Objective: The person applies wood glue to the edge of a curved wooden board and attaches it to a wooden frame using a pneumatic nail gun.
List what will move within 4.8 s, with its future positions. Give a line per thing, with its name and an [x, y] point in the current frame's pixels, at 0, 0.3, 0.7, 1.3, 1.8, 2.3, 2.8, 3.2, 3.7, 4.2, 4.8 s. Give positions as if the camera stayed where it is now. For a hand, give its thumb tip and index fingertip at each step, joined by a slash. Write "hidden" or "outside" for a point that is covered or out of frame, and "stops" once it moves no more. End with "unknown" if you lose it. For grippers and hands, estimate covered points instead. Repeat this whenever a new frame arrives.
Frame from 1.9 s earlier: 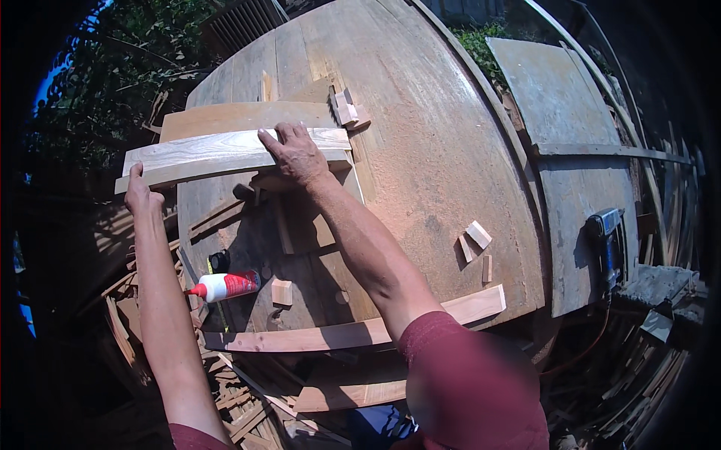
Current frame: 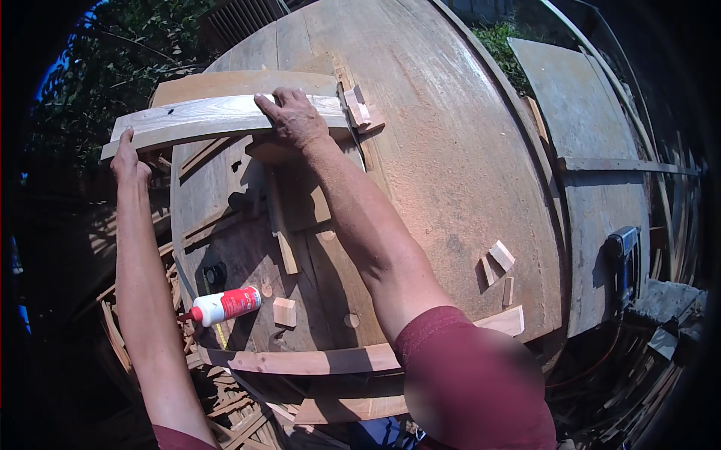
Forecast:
short pale wooden board: [225, 112] [226, 115] [223, 154] [201, 150] [377, 378] [459, 394] [529, 353] [529, 177] [458, 94] [452, 79] [447, 74]
left hand: [133, 125]/[136, 133] [132, 126]/[134, 134] [133, 166]/[137, 173] [92, 196]/[114, 186] [378, 362]/[349, 329] [472, 404]/[454, 353] [557, 321]/[510, 278] [452, 230]/[431, 221] [454, 244]/[438, 224] [456, 244]/[443, 220] [447, 246]/[444, 222]
right hand: [276, 119]/[258, 99] [278, 122]/[259, 100] [292, 161]/[269, 137] [263, 152]/[276, 132] [610, 355]/[635, 347] [633, 362]/[643, 367] [539, 383]/[563, 335] [539, 198]/[537, 172] [459, 96]/[451, 85] [452, 82]/[449, 74] [447, 72]/[444, 66]

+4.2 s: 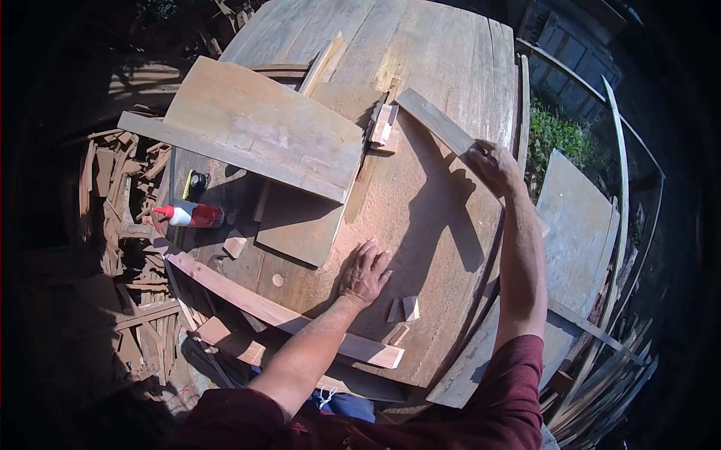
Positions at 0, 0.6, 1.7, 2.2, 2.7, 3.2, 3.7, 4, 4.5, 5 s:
short pale wooden board: [473, 152] [472, 144] [492, 194] [464, 222] stops
long pinkish wooden plank: [268, 312] [268, 312] [268, 312] [268, 312] [268, 312] [268, 312] [268, 312] [252, 279] [259, 313] [266, 386]
bunch of small wooden offcut blocks: [385, 127] [385, 127] [385, 127] [371, 215] [400, 279] stops
left hand: [388, 274]/[388, 252] [380, 271]/[388, 253] [393, 276]/[391, 255] [390, 269]/[392, 258] [292, 339]/[289, 333] [307, 403]/[303, 395] [255, 369]/[253, 365] [252, 364]/[251, 360] [220, 346]/[212, 334] [229, 383]/[221, 372]
right hand: [472, 153]/[477, 143] [475, 142]/[480, 134] [501, 202]/[509, 194] [367, 221]/[367, 200] [397, 344]/[407, 327] [345, 389]/[336, 376] [346, 347]/[340, 321] [350, 329]/[350, 300] [336, 354]/[336, 332] [321, 409]/[325, 398]

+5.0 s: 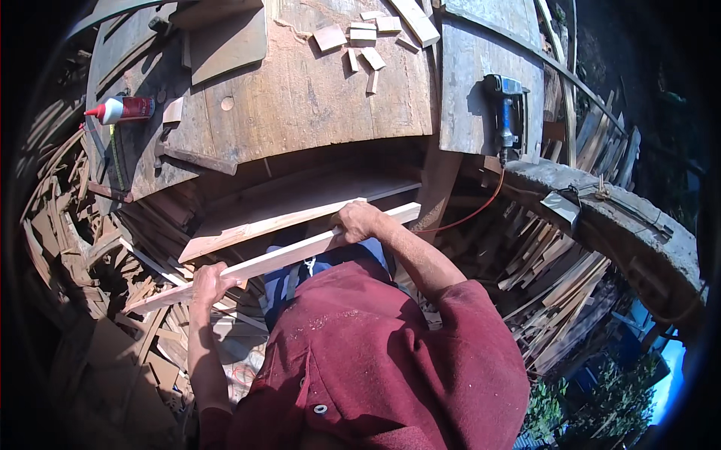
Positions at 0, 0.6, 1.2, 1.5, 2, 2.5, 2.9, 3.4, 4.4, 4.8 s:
long pinkish wooden plank: [276, 259] [311, 224] [311, 213] [304, 209] [309, 197] [334, 176] [371, 172] [371, 171] [359, 169] [351, 185]
left hand: [238, 281]/[224, 275] [272, 258]/[264, 234] [276, 235]/[275, 212] [277, 234]/[275, 211] [271, 224]/[267, 205] [315, 198]/[314, 170] [381, 176]/[401, 167] [376, 172]/[398, 163] [370, 180]/[390, 167] [373, 191]/[392, 178]
right hand: [345, 237]/[340, 225] [420, 193]/[421, 192] [417, 186]/[422, 197] [418, 179]/[427, 189] [423, 187]/[422, 178] [416, 172]/[417, 157] [412, 174]/[416, 160] [411, 169]/[413, 159] [408, 167]/[414, 166] [411, 178]/[416, 177]

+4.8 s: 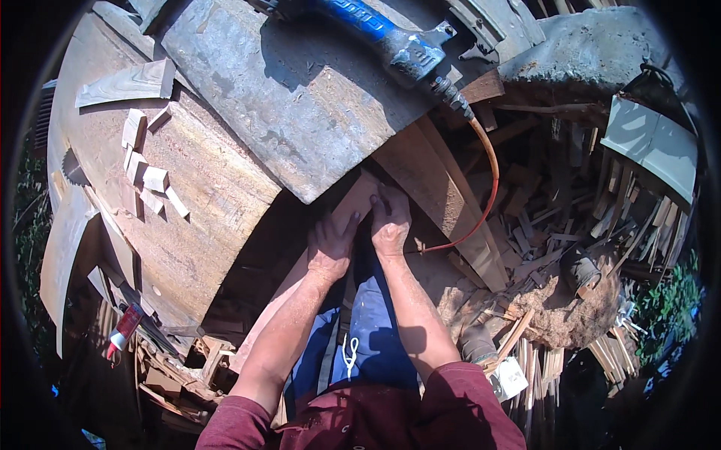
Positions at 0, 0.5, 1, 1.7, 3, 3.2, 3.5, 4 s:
long pinkish wooden plank: [299, 276] [297, 295] [278, 379] [166, 331] [179, 364] stops
red and white glue bottle: [125, 328] [125, 328] [125, 328] [125, 328] [201, 386] [205, 383] [209, 377] [209, 378]
left hand: [349, 237]/[357, 211] [364, 240]/[372, 211] [328, 305]/[315, 271] [196, 299]/[174, 292] [241, 353]/[240, 347] [241, 356]/[237, 348] [243, 352]/[237, 347] [244, 350]/[235, 351]
right hand: [376, 198]/[382, 189] [394, 198]/[400, 193] [392, 193]/[391, 186] [131, 242]/[115, 222] [210, 393]/[199, 383] [218, 389]/[202, 383] [222, 382]/[205, 377] [222, 382]/[204, 376]

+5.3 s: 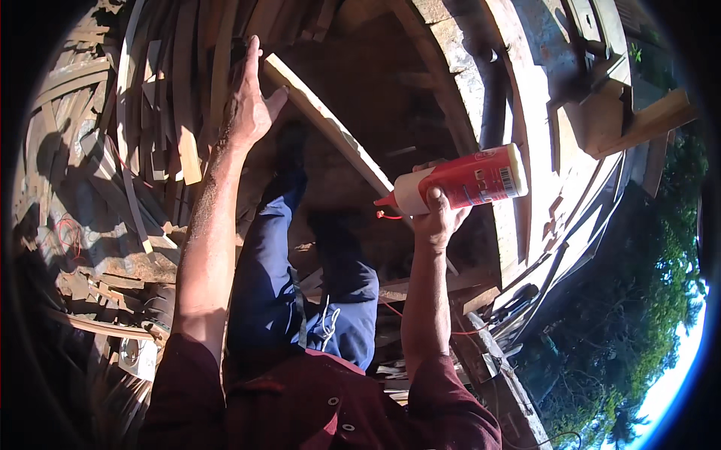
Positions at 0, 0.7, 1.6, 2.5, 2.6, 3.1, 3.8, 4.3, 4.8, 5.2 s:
red and white glue bottle: [456, 183] [469, 314] [469, 299] [462, 279] [460, 275] [455, 255] [450, 213] [439, 174] [474, 331] [481, 307]
left hand: [285, 86]/[273, 38] [265, 99]/[279, 94] [262, 100]/[276, 93] [286, 119]/[302, 111] [288, 119]/[304, 111] [301, 119]/[311, 112] [307, 121]/[328, 106] [303, 103]/[344, 89] [369, 187]/[408, 188] [371, 197]/[410, 195]
right hand: [433, 193]/[454, 165] [473, 307]/[477, 312] [469, 292]/[477, 297] [456, 269]/[464, 269] [452, 264]/[461, 266] [450, 245]/[458, 243] [433, 198]/[453, 198] [405, 154]/[423, 156] [475, 322]/[480, 324] [480, 297]/[487, 302]

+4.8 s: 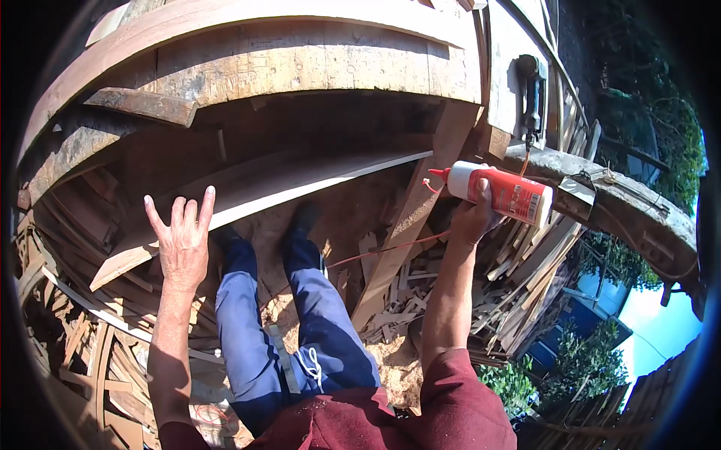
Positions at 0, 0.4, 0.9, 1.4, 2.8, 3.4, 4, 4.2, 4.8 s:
long pinkish wooden plank: [225, 11] [225, 11] [225, 11] [225, 11] [225, 11] [225, 11] [335, 86] [364, 153] [348, 202]
red and white glue bottle: [498, 191] [491, 146] [483, 140] [480, 148] outside outside stops
left hand: [197, 226]/[209, 185] [219, 220]/[230, 179] [218, 220]/[227, 180] [215, 218]/[224, 181] [247, 205]/[247, 188] [235, 214]/[233, 197] [262, 259]/[263, 230] [266, 235]/[272, 180] [280, 244]/[303, 191]
right hand: [485, 181]/[501, 172] [474, 137]/[493, 132] [463, 133]/[485, 125] [461, 146]/[484, 134] outside [282, 75]/[272, 13] [314, 115]/[314, 69] [337, 184]/[340, 145] [422, 184]/[435, 167]

